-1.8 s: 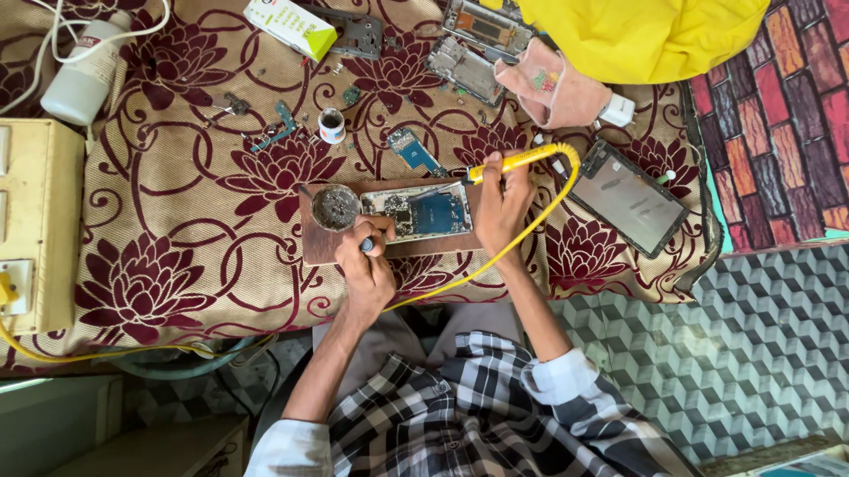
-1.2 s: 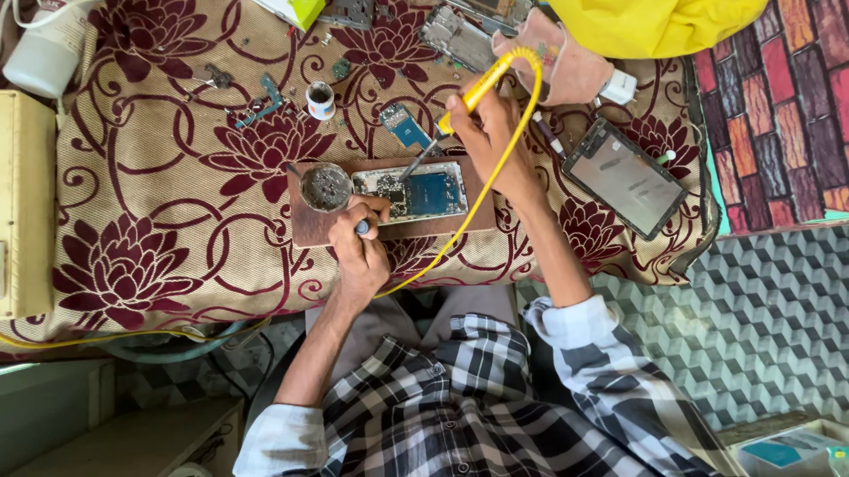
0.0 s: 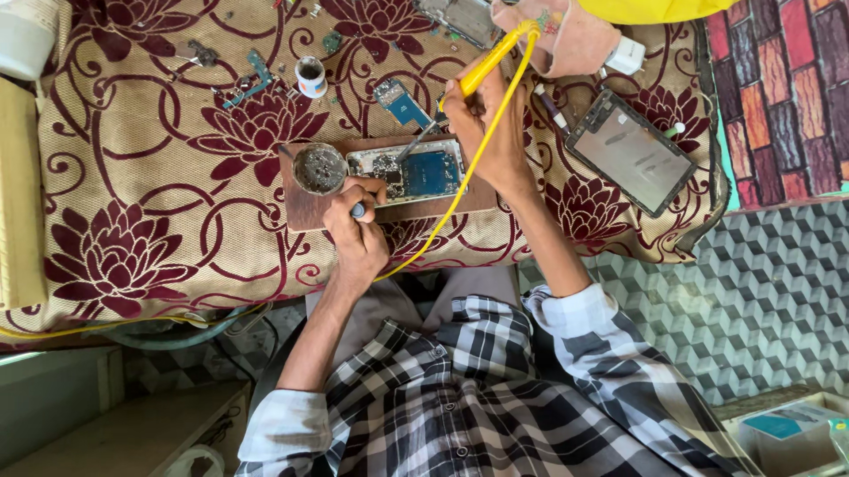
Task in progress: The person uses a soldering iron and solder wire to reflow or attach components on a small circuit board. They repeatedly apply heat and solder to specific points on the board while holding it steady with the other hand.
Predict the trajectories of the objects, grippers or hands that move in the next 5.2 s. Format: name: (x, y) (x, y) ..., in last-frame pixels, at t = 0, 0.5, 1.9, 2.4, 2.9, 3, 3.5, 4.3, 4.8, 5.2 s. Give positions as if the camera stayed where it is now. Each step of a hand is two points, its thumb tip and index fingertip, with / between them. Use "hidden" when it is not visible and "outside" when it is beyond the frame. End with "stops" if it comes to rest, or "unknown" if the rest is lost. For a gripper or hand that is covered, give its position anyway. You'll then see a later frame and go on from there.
yellow soldering iron: (467, 85) (479, 88) (503, 156) (527, 151) (520, 159) (522, 163) (519, 198) (533, 211) (530, 212) (526, 214)
small screwdriver with blue-grey cap: (361, 209) (364, 207) (354, 210) (344, 207) (349, 211) (349, 213) (354, 216) (357, 197) (365, 204) (350, 209)
left hand: (364, 204)/(365, 193) (365, 201)/(367, 193) (355, 199)/(360, 201) (343, 193)/(350, 193) (351, 198)/(356, 197) (353, 199)/(354, 201) (358, 203)/(360, 201) (361, 196)/(367, 192) (370, 202)/(376, 197) (355, 219)/(359, 202)
right hand: (451, 88)/(458, 84) (464, 87)/(469, 89) (490, 143)/(484, 153) (532, 135)/(522, 151) (517, 156)/(509, 150) (523, 157)/(515, 150) (520, 191)/(511, 186) (546, 215)/(535, 199) (540, 218)/(530, 200) (536, 212)/(532, 201)

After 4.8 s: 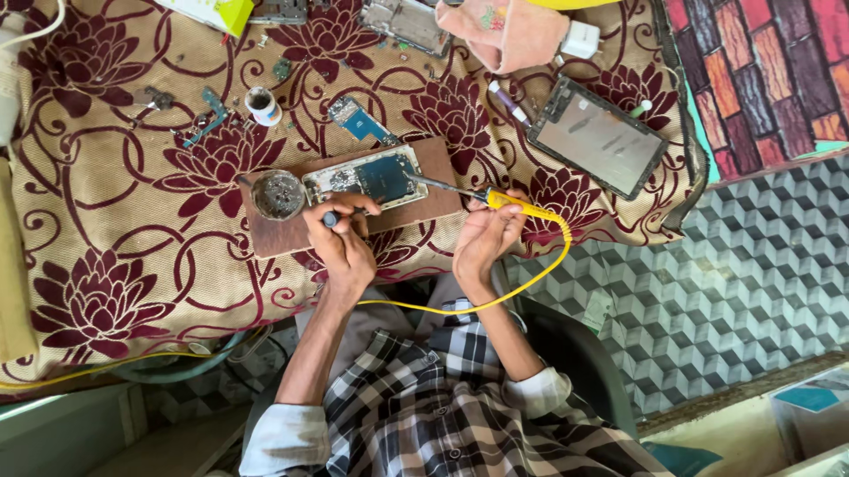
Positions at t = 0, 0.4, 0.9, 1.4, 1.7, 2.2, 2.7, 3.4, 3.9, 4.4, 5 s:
yellow soldering iron: (509, 204) (505, 207) (517, 174) (506, 178) (504, 187) (482, 193) (481, 193) (480, 195) stops
small screwdriver with blue-grey cap: (334, 217) (317, 224) (311, 228) (299, 215) (304, 209) stops
left hand: (338, 214)/(346, 209) (321, 234)/(327, 217) (313, 236)/(323, 220) (294, 215)/(307, 208) (305, 210)/(312, 202) (317, 209)/(322, 202) stops
right hand: (519, 209)/(509, 192) (514, 204)/(510, 193) (529, 179)/(517, 160) (514, 182)/(500, 168) (504, 182)/(495, 177) (483, 196)/(476, 186) (478, 195)/(473, 189) (478, 191)/(470, 187) (471, 194)/(467, 189) stops

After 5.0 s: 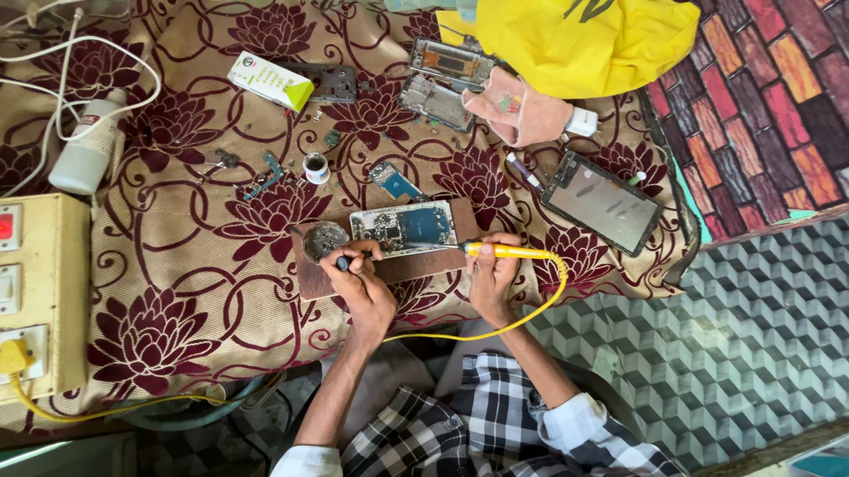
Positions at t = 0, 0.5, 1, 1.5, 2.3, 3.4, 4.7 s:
yellow soldering iron: (491, 250) (490, 251) (497, 253) (542, 244) stops
right hand: (487, 248)/(485, 243) (487, 248)/(484, 245) (493, 248)/(489, 247) (549, 240)/(543, 236) stops

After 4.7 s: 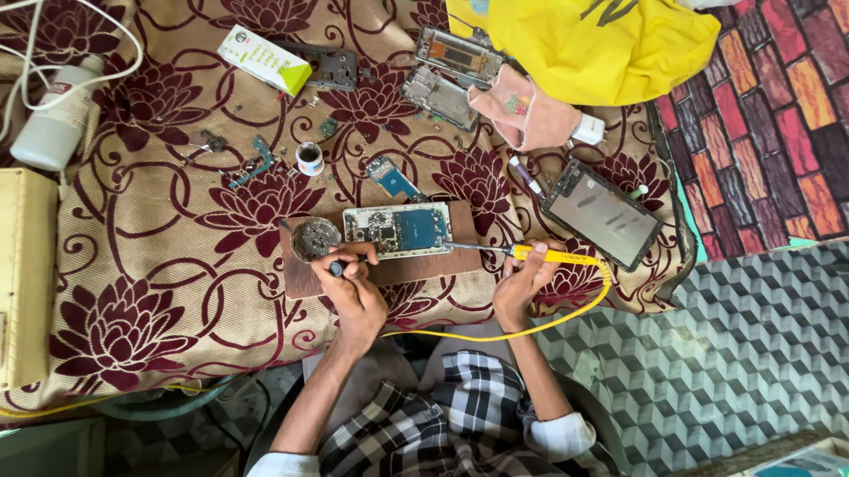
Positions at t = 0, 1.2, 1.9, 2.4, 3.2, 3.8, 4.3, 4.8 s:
yellow soldering iron: (536, 253) (532, 257) (535, 257) (536, 254) (527, 253) (517, 241) (512, 233) (512, 241)
small screwdriver with blue-grey cap: (341, 266) (352, 271) (355, 269) (356, 269) stops
left hand: (352, 261)/(352, 264) (361, 260)/(372, 260) (362, 261)/(371, 269) (358, 263)/(371, 269) (364, 251)/(372, 252) (369, 256)/(379, 253) (362, 250)/(373, 252) (365, 257)/(375, 264)
right hand: (545, 247)/(539, 243) (541, 250)/(537, 243) (543, 251)/(539, 243) (542, 247)/(534, 245) (531, 245)/(528, 245) (504, 231)/(511, 244) (497, 223)/(503, 230) (486, 229)/(493, 241)

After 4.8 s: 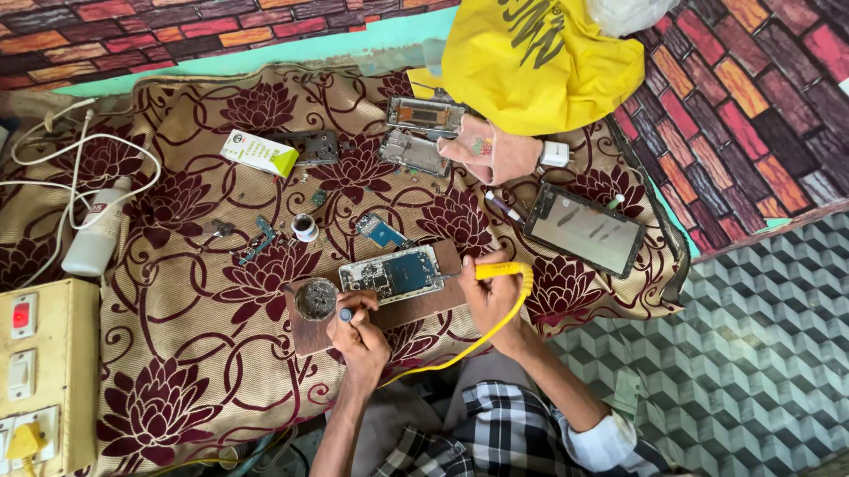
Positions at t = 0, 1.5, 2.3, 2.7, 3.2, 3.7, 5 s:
yellow soldering iron: (491, 270) (520, 269) (510, 259) (522, 278) (518, 291) stops
right hand: (464, 263)/(474, 273) (520, 261)/(520, 265) (507, 247)/(507, 256) (524, 268)/(522, 271) (523, 279)/(519, 283) stops

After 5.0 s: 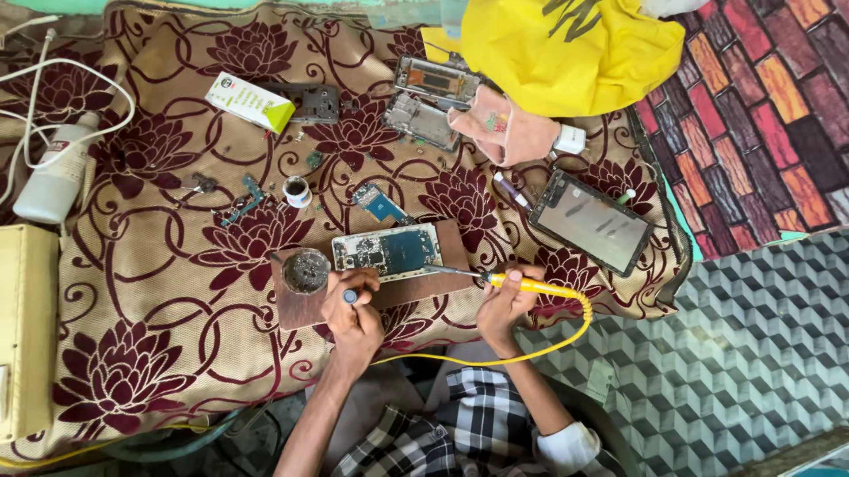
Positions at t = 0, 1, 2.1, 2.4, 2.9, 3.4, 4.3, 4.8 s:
yellow soldering iron: (512, 282) (499, 242) (372, 289) (363, 290) (371, 276) (390, 270) (375, 278) (377, 278)
small screwdriver with blue-grey cap: (352, 294) (368, 301) outside (499, 475) outside (229, 331) (248, 319) (228, 318)
left hand: (358, 296)/(364, 296) (373, 294)/(381, 286) outside outside outside (238, 349)/(245, 303) (245, 331)/(258, 303) (221, 326)/(238, 304)
right hand: (517, 273)/(512, 274) (505, 236)/(489, 247) (356, 294)/(359, 278) (346, 292)/(349, 279) (354, 275)/(358, 263) (365, 269)/(368, 262) (353, 275)/(360, 270) (357, 278)/(362, 272)

